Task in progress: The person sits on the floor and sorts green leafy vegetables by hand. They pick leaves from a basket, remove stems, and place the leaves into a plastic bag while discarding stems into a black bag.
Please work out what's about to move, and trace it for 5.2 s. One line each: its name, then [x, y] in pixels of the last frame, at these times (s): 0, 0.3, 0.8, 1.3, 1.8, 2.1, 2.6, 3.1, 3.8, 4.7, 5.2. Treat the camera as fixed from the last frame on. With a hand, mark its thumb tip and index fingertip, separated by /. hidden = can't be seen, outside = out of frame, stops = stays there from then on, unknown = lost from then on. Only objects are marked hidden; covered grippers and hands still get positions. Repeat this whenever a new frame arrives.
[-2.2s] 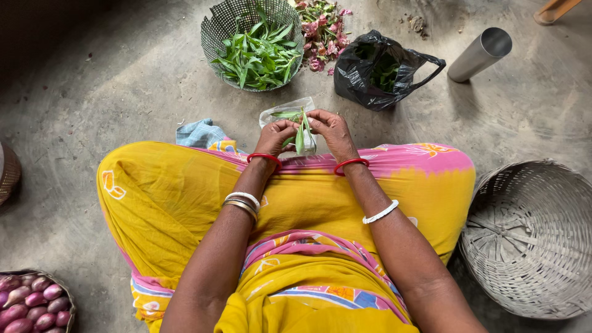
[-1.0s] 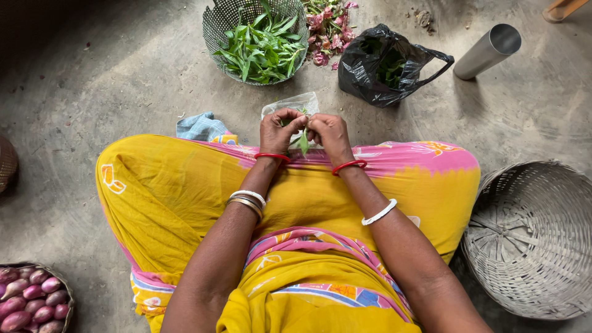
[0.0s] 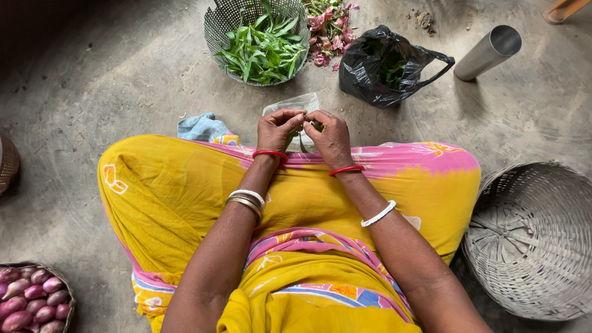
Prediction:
green leafy sprig: [304, 131] [308, 132] [310, 137] [313, 141] [316, 136] [317, 124] [322, 119] [296, 49] hidden hidden hidden
green leafy sprig: hidden hidden hidden hidden hidden hidden hidden hidden hidden [405, 63] [321, 112]
left hand: [300, 117]/[302, 112] [306, 121]/[306, 120] [300, 115]/[297, 116] [308, 129]/[305, 124] [304, 120]/[300, 134] [308, 115]/[311, 125] [312, 117]/[312, 122] [304, 116]/[306, 119] [325, 63]/[334, 57] [314, 135]/[321, 133] [304, 118]/[310, 108]
right hand: [304, 124]/[306, 120] [312, 123]/[311, 128] [309, 123]/[306, 125] [314, 123]/[314, 132] [311, 121]/[303, 120] [321, 107]/[318, 118] [321, 103]/[319, 109] [299, 30]/[297, 33] [446, 68]/[439, 59] [422, 59]/[419, 61] [326, 122]/[321, 119]

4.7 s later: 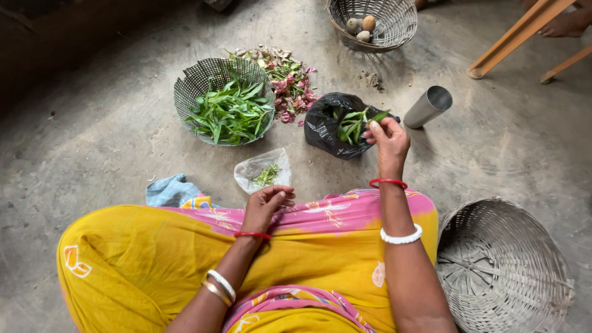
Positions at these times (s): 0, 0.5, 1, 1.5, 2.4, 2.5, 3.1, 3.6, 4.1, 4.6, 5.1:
green leafy sprig: [359, 124] [288, 172] [283, 182] [287, 183] [277, 185] [278, 185] [277, 191] [274, 192] [276, 191] [276, 190] [273, 201]
left hand: [284, 192]/[291, 189] [272, 179]/[278, 168] [276, 181]/[276, 175] [286, 187]/[284, 182] [279, 185]/[279, 183] [279, 185]/[280, 182] [281, 185]/[279, 179] [277, 185]/[276, 182] [272, 183]/[273, 182] [273, 184]/[276, 182] [268, 183]/[268, 183]
right hand: [373, 121]/[370, 122] [294, 182]/[289, 179] [307, 179]/[295, 171] [291, 174]/[292, 172] [287, 178]/[284, 176] [288, 176]/[284, 176] [287, 178]/[283, 175] [283, 181]/[280, 178] [280, 183]/[277, 181] [281, 185]/[277, 183] [280, 189]/[275, 190]

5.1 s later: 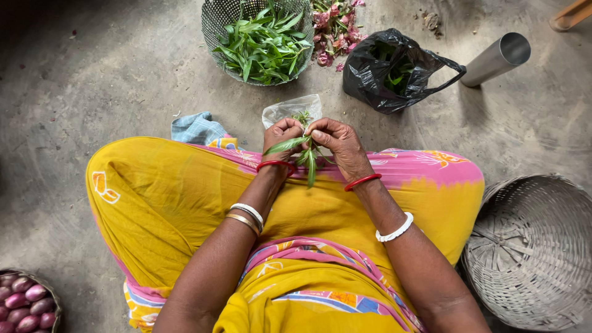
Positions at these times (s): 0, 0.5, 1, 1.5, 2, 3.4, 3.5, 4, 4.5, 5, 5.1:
green leafy sprig: [304, 147] [311, 138] [314, 135] [309, 135] [311, 136] [312, 135] [311, 135] [311, 142] [313, 145] [313, 140] [315, 141]
left hand: [300, 128]/[300, 128] [296, 118]/[295, 115] [312, 128]/[314, 126] [308, 121]/[307, 125] [314, 129]/[308, 123] [314, 129]/[312, 127] [313, 128]/[312, 126] [307, 125]/[308, 129] [294, 124]/[292, 124] [310, 124]/[308, 115] [317, 133]/[313, 123]
right hand: [315, 135]/[310, 134] [322, 122]/[316, 123] [324, 119]/[320, 121] [321, 121]/[318, 124] [324, 119]/[321, 124] [322, 119]/[319, 125] [321, 119]/[318, 125] [314, 123]/[312, 125] [325, 125]/[327, 129] stops

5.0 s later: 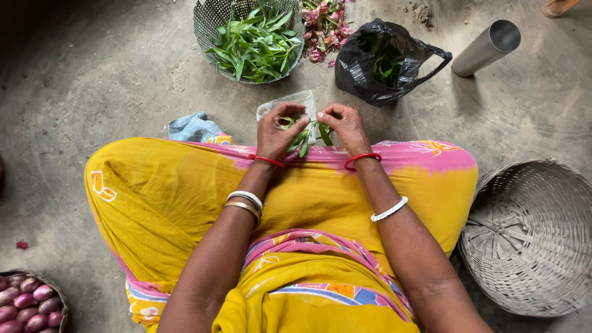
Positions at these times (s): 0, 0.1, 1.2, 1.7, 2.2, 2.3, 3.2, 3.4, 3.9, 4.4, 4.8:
left hand: [304, 118]/[301, 109] [311, 127]/[306, 116] [308, 124]/[308, 120] [308, 124]/[307, 120] [313, 130]/[309, 123] [313, 131]/[308, 125] [298, 117]/[298, 118] [292, 117]/[287, 121] [305, 125]/[304, 125] [304, 120]/[302, 122] [302, 122]/[303, 118]
right hand: [318, 115]/[321, 119] [318, 115]/[318, 121] [314, 115]/[313, 123] [315, 116]/[314, 124] [314, 117]/[316, 126] [313, 119]/[316, 128] [312, 119]/[312, 127] [313, 119]/[314, 127] [313, 117]/[312, 123] [307, 126]/[306, 127] [309, 127]/[308, 117]

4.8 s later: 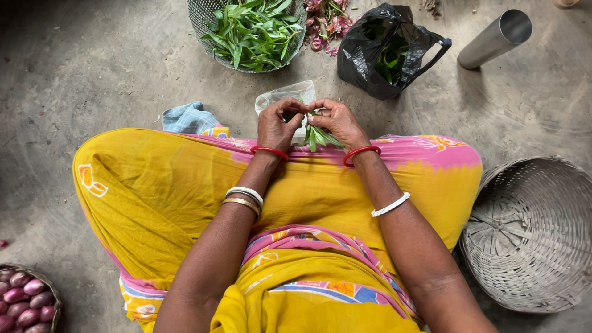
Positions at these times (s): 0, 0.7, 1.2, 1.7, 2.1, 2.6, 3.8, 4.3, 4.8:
green leafy sprig: [315, 132] [319, 132] [317, 131] [316, 130] [318, 132] [316, 128] [312, 117] stops
left hand: [303, 115]/[304, 110] [303, 117]/[302, 115] [304, 117]/[296, 114] [294, 109]/[289, 113] [307, 115]/[306, 117] [304, 112]/[301, 115] [307, 117]/[304, 114] [304, 111]/[302, 110] [306, 113]/[302, 107]
right hand: [310, 119]/[308, 109] [312, 117]/[310, 112] [309, 122]/[306, 115] [312, 121]/[309, 113] [312, 122]/[310, 111] [313, 120]/[309, 110] [324, 102]/[323, 90] [311, 114]/[312, 109] [314, 111]/[311, 107]

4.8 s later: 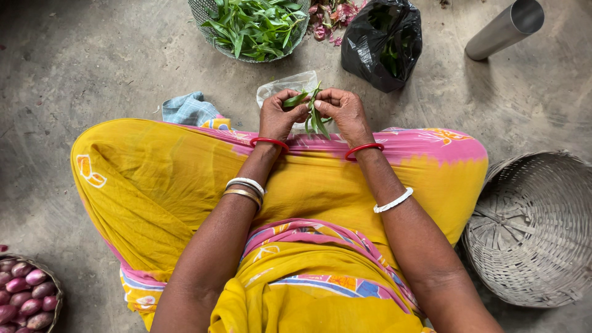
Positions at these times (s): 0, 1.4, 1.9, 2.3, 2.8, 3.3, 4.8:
green leafy sprig: [312, 109] [310, 105] [312, 104] [311, 103] [312, 103] [314, 104] [338, 103]
right hand: [316, 103]/[314, 98] [315, 107]/[313, 100] [316, 102]/[314, 100] [316, 100]/[314, 100] [317, 98]/[314, 101] [317, 98]/[315, 101] [348, 90]/[345, 93]

